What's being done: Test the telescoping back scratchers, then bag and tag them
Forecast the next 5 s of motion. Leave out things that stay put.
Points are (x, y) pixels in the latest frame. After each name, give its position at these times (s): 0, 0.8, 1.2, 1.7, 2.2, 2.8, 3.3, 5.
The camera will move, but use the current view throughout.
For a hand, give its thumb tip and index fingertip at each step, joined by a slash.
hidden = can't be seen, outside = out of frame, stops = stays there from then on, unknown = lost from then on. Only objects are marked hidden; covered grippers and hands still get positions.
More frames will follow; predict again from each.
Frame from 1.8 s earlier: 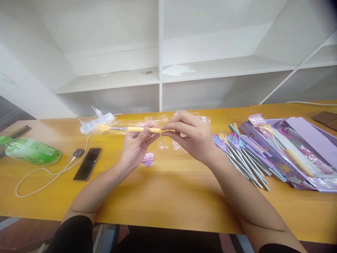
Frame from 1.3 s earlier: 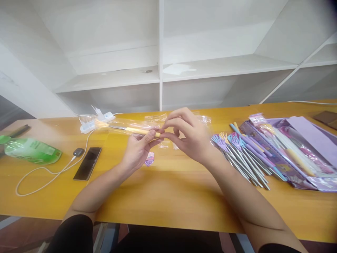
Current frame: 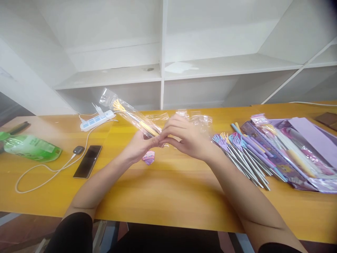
yellow back scratcher: (137, 120) (132, 120) (130, 120) (124, 122) (120, 119) (158, 131) (159, 145) (148, 164)
clear plastic sleeve bag: (132, 116) (127, 115) (122, 114) (118, 118) (113, 116) (156, 125) (159, 142) (148, 159)
left hand: (164, 135)/(164, 137) (164, 143)/(164, 135) (165, 142)/(160, 134) (164, 141)/(163, 128) (158, 132)/(156, 132) (168, 160)/(165, 163) (155, 135)/(159, 129) (144, 120)/(144, 121)
right hand: (162, 139)/(161, 141) (158, 135)/(171, 142) (160, 128)/(164, 143) (156, 129)/(163, 133) (157, 131)/(158, 133) (161, 131)/(157, 132) (152, 141)/(156, 146) (149, 154)/(150, 152)

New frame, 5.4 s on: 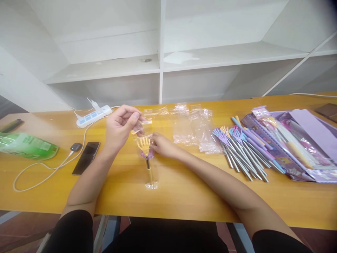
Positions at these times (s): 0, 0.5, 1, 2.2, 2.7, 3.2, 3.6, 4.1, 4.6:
yellow back scratcher: (147, 162) (147, 163) (149, 173) (152, 178) (150, 177) (153, 173) (162, 157) (156, 150) (155, 150)
clear plastic sleeve bag: (147, 157) (147, 160) (150, 168) (152, 173) (150, 172) (153, 169) (162, 155) (156, 148) (155, 149)
pink printed tag card: (150, 150) (181, 104) (154, 128) (151, 137) (148, 139) (155, 137) (165, 125) (159, 122) (165, 129)
left hand: (140, 114)/(139, 116) (141, 114)/(139, 119) (143, 123)/(143, 130) (146, 121)/(153, 129) (144, 119)/(153, 126) (152, 128)/(160, 126) (172, 135)/(173, 137) (162, 131)/(165, 133) (166, 136)/(170, 138)
right hand: (148, 145)/(149, 146) (182, 109)/(186, 108) (166, 129)/(164, 127) (167, 135)/(150, 135) (162, 141)/(152, 138) (162, 131)/(158, 121) (173, 119)/(163, 120) (166, 130)/(157, 123) (162, 127)/(159, 123)

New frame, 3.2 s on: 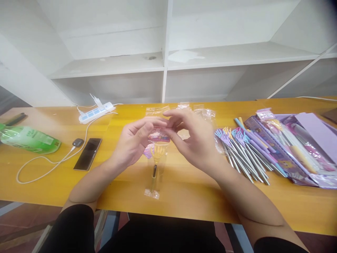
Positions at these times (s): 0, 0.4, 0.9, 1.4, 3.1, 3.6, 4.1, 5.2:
yellow back scratcher: (155, 170) (164, 154) (158, 148) (157, 148) (322, 140) (321, 148) (324, 147) (324, 147)
clear plastic sleeve bag: (155, 166) (164, 153) (158, 146) (157, 147) (323, 131) (316, 144) (321, 144) (321, 144)
pink printed tag card: (158, 134) (168, 123) (163, 119) (168, 127) (316, 78) hidden hidden hidden
left hand: (156, 125)/(164, 123) (174, 134)/(175, 136) (165, 129)/(168, 131) (169, 134)/(173, 136) (190, 165)/(192, 162) (189, 165)/(191, 163) (188, 165)/(190, 163) (174, 174)/(172, 173)
right hand: (165, 129)/(162, 119) (177, 117)/(167, 118) (169, 128)/(160, 121) (165, 125)/(163, 120) (290, 146)/(292, 143) (296, 135)/(302, 130) (302, 127)/(306, 130) (252, 131)/(257, 131)

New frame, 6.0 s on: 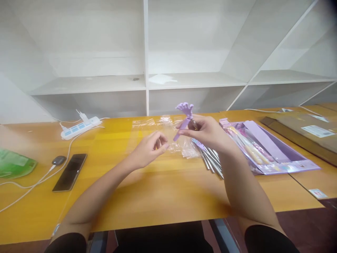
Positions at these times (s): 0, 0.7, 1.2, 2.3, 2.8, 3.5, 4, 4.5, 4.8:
purple claw with telescoping metal rod: (189, 116) (226, 109) (209, 112) (172, 108) (166, 116) (170, 118) (173, 120) (172, 123) (170, 124)
purple handle grip: (181, 130) (156, 146) (155, 143) (125, 122) (117, 123) (126, 126) (133, 129) (137, 131) (137, 132)
left hand: (169, 146)/(165, 146) (166, 151)/(149, 151) (165, 147)/(147, 148) (135, 123)/(133, 119) (127, 124)/(126, 118) (132, 128)/(138, 121) (140, 129)/(144, 125) (144, 131)/(148, 128) (144, 131)/(147, 128)
right hand: (177, 132)/(180, 133) (242, 83)/(219, 121) (224, 88)/(202, 122) (197, 90)/(190, 93) (185, 99)/(187, 114) (191, 98)/(187, 116) (192, 100)/(188, 117) (188, 102)/(185, 119) (182, 105)/(187, 123)

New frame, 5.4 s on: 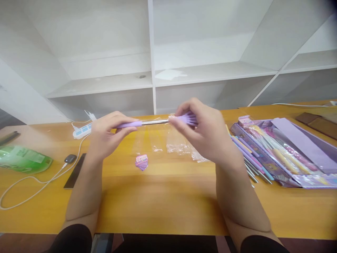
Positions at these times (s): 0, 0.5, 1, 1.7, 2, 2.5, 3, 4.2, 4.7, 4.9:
purple claw with telescoping metal rod: (167, 122) (160, 122) (157, 118) (161, 110) (163, 104) (175, 100) (187, 96) (190, 94) (167, 97) (167, 98)
purple handle grip: (125, 126) (128, 128) (118, 122) (101, 117) (87, 113) (69, 110) (54, 109) (50, 113) (59, 114) (58, 115)
left hand: (138, 127)/(140, 123) (143, 128)/(144, 124) (133, 120)/(133, 121) (120, 115)/(121, 115) (107, 110)/(108, 111) (94, 108)/(96, 109) (78, 107)/(80, 107) (72, 108)/(75, 107) (86, 109)/(91, 111) (84, 109)/(88, 113)
right hand: (173, 118)/(181, 122) (165, 119)/(162, 121) (167, 116)/(171, 118) (185, 106)/(187, 108) (205, 98)/(206, 100) (245, 91)/(246, 94) (279, 94)/(279, 89) (293, 88)/(286, 82) (243, 85)/(233, 90) (242, 86)/(232, 90)

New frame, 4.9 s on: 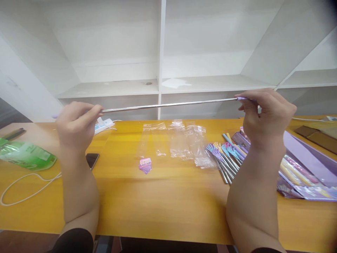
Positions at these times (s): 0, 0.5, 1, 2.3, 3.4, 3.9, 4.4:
purple claw with telescoping metal rod: (176, 104) (171, 109) (178, 111) (163, 130) (173, 109) (176, 107) (198, 106)
purple handle grip: (77, 115) (94, 116) (109, 122) (129, 133) (93, 115) (87, 112) (70, 112)
left hand: (99, 110)/(102, 114) (113, 112)/(119, 115) (127, 119)/(135, 120) (158, 132)/(152, 132) (124, 117)/(118, 114) (110, 110)/(108, 111) (96, 114)/(95, 111)
right hand: (245, 98)/(235, 100) (221, 104)/(210, 106) (219, 106)/(208, 109) (170, 129)/(163, 130) (216, 106)/(209, 110) (232, 102)/(227, 106) (281, 99)/(276, 98)

